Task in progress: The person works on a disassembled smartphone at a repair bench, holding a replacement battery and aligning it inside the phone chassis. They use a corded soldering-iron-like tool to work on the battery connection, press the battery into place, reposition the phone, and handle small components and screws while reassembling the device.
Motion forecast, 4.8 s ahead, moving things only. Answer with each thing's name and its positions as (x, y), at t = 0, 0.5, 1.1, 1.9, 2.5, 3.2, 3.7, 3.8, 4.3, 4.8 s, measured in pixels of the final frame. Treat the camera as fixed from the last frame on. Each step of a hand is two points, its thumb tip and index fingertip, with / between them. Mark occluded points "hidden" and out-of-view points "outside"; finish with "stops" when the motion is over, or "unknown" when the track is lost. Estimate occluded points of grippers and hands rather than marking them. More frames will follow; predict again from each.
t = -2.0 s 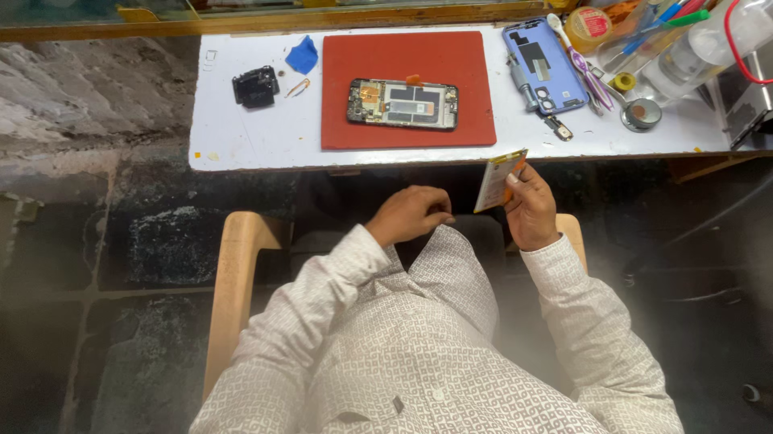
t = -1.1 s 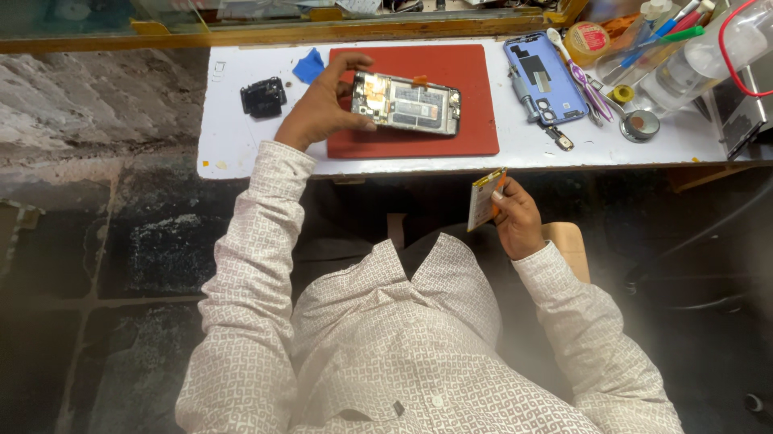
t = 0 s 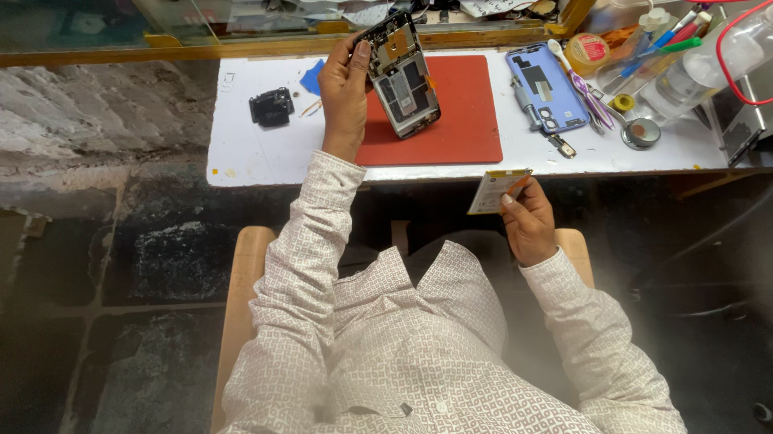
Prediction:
opened smartphone chassis: (400, 76) (429, 66) (417, 66) (419, 69) (427, 71) stops
phone battery with orange tab: (499, 192) (499, 141) (472, 53) (464, 69) (465, 76) (486, 71) (455, 53) (456, 56) (477, 51) (472, 43)
left hand: (363, 48)/(373, 38) (422, 87)/(424, 70) (403, 79)/(410, 67) (396, 73)/(411, 64) (401, 78)/(416, 66) (404, 77)/(417, 64) (408, 78)/(422, 66) stops
right hand: (507, 198)/(510, 182) (506, 147)/(506, 140) (475, 67)/(480, 55) (472, 78)/(487, 58) (474, 79)/(492, 65) (496, 76)/(505, 60) (466, 65)/(477, 54) (465, 70)/(478, 57) (483, 72)/(501, 50) (479, 64)/(490, 49)

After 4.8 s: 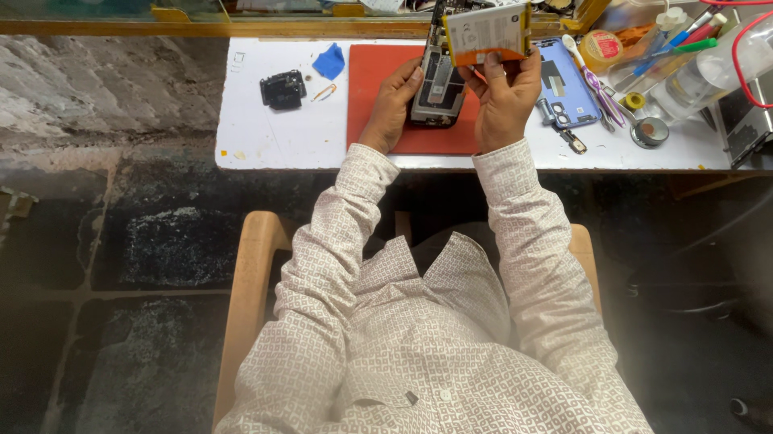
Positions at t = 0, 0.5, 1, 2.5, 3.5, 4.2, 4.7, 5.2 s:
phone battery with orange tab: (487, 34) (480, 49) (491, 47) (452, 77) (446, 86) stops
left hand: (419, 68)/(435, 55) (420, 68)/(436, 55) (420, 69)/(435, 55) (420, 66)/(438, 55) (437, 88)/(437, 61) stops
right hand: (493, 56)/(505, 42) (491, 62)/(510, 44) (497, 64)/(519, 52) (467, 80)/(471, 43) (453, 84)/(465, 53) (450, 87)/(461, 59) (451, 88)/(467, 57) (445, 91)/(455, 74)

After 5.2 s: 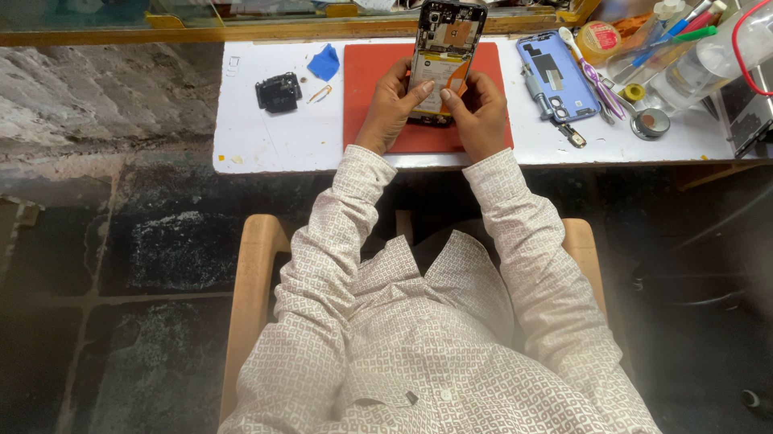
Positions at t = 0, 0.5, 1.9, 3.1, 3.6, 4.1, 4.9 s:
opened smartphone chassis: (443, 63) (439, 62) (440, 63) (443, 66) (444, 66) (442, 64) (427, 61)
left hand: (432, 84)/(430, 64) (442, 81)/(427, 61) (451, 57)/(435, 52) (451, 61)/(434, 56) (437, 78)/(431, 58) (409, 68)/(427, 57) (399, 82)/(408, 52)
right hand: (442, 88)/(451, 71) (439, 86)/(445, 75) (438, 88)/(446, 71) (463, 48)/(469, 29) (462, 50)/(468, 35) (473, 65)/(461, 45) (433, 91)/(439, 49)

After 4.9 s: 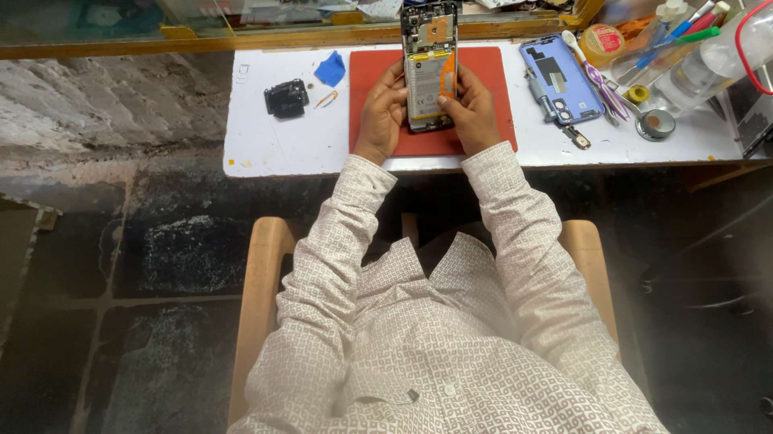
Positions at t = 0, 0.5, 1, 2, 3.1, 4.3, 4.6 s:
opened smartphone chassis: (431, 66) (431, 73) (428, 75) (422, 78) (423, 81) (434, 87) (435, 86)
phone battery with orange tab: (431, 84) (432, 89) (429, 93) (427, 94) (427, 96) (433, 108) (434, 108)
left hand: (403, 87)/(412, 57) (414, 89)/(413, 63) (414, 80)/(410, 65) (410, 76)/(406, 71) (415, 85)/(407, 72) (430, 96)/(417, 75) (429, 94)/(418, 76)
right hand: (437, 95)/(443, 54) (442, 101)/(445, 59) (436, 102)/(442, 63) (434, 124)/(439, 58) (452, 108)/(443, 62) (432, 77)/(442, 76) (431, 78)/(442, 76)

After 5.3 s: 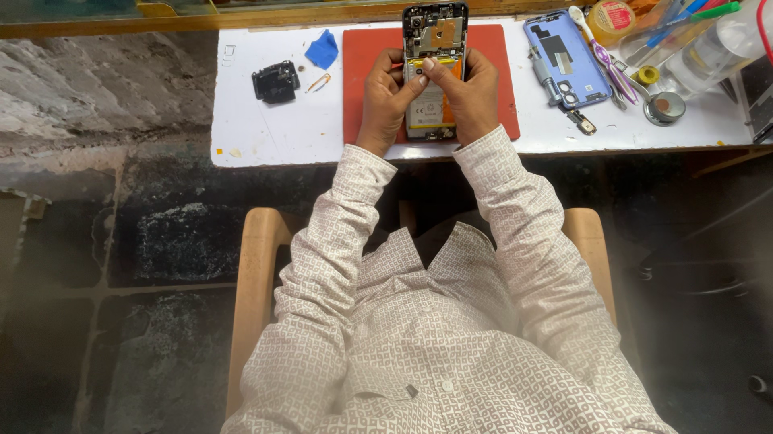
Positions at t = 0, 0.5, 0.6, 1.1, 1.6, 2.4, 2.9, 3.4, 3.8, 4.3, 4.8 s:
opened smartphone chassis: (434, 71) (432, 81) (432, 83) (433, 86) (434, 86) (431, 89) (431, 91) (411, 95) (417, 96) (428, 95) (431, 97)
phone battery with orange tab: (432, 96) (428, 103) (428, 104) (428, 107) (429, 108) (424, 112) (423, 116) (407, 116) (413, 118) (424, 115) (426, 118)
left hand: (426, 76)/(416, 59) (426, 79)/(417, 63) (426, 82)/(417, 64) (428, 85)/(418, 66) (429, 86)/(419, 67) (423, 82)/(416, 69) (421, 77)/(419, 70) (404, 79)/(403, 67) (409, 81)/(411, 67) (423, 81)/(424, 73) (425, 81)/(426, 76)
right hand: (428, 63)/(435, 60) (457, 67)/(451, 65) (460, 67)/(453, 65) (450, 61)/(446, 61) (442, 63)/(440, 62) (436, 67)/(438, 66) (434, 68)/(439, 66) (416, 70)/(421, 68) (430, 70)/(427, 70) (459, 72)/(445, 79) (462, 75)/(447, 79)

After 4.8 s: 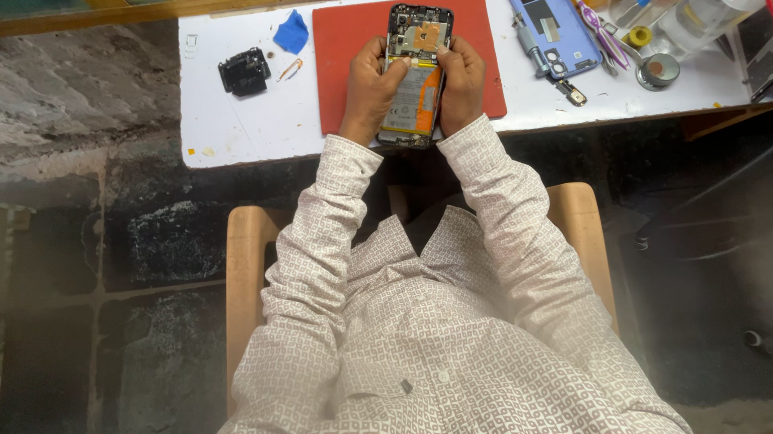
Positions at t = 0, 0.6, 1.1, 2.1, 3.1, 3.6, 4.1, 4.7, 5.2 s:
opened smartphone chassis: (414, 75) (415, 75) (413, 75) (373, 78) (362, 85) (358, 88) (390, 84) (415, 78) (414, 78)
phone battery with orange tab: (411, 98) (412, 98) (410, 98) (376, 100) (363, 106) (359, 109) (392, 106) (413, 101) (413, 101)
corded soldering iron: hidden hidden hidden hidden hidden hidden hidden (612, 159) (496, 120)
left hand: (406, 59)/(407, 52) (407, 58)/(406, 54) (405, 56)/(405, 51) (364, 64)/(369, 51) (354, 71)/(355, 55) (350, 72)/(350, 57) (382, 69)/(383, 57) (407, 62)/(407, 57) (406, 61)/(406, 57)
right hand: (445, 49)/(429, 55) (444, 48)/(430, 56) (446, 49)/(427, 51) outside unknown

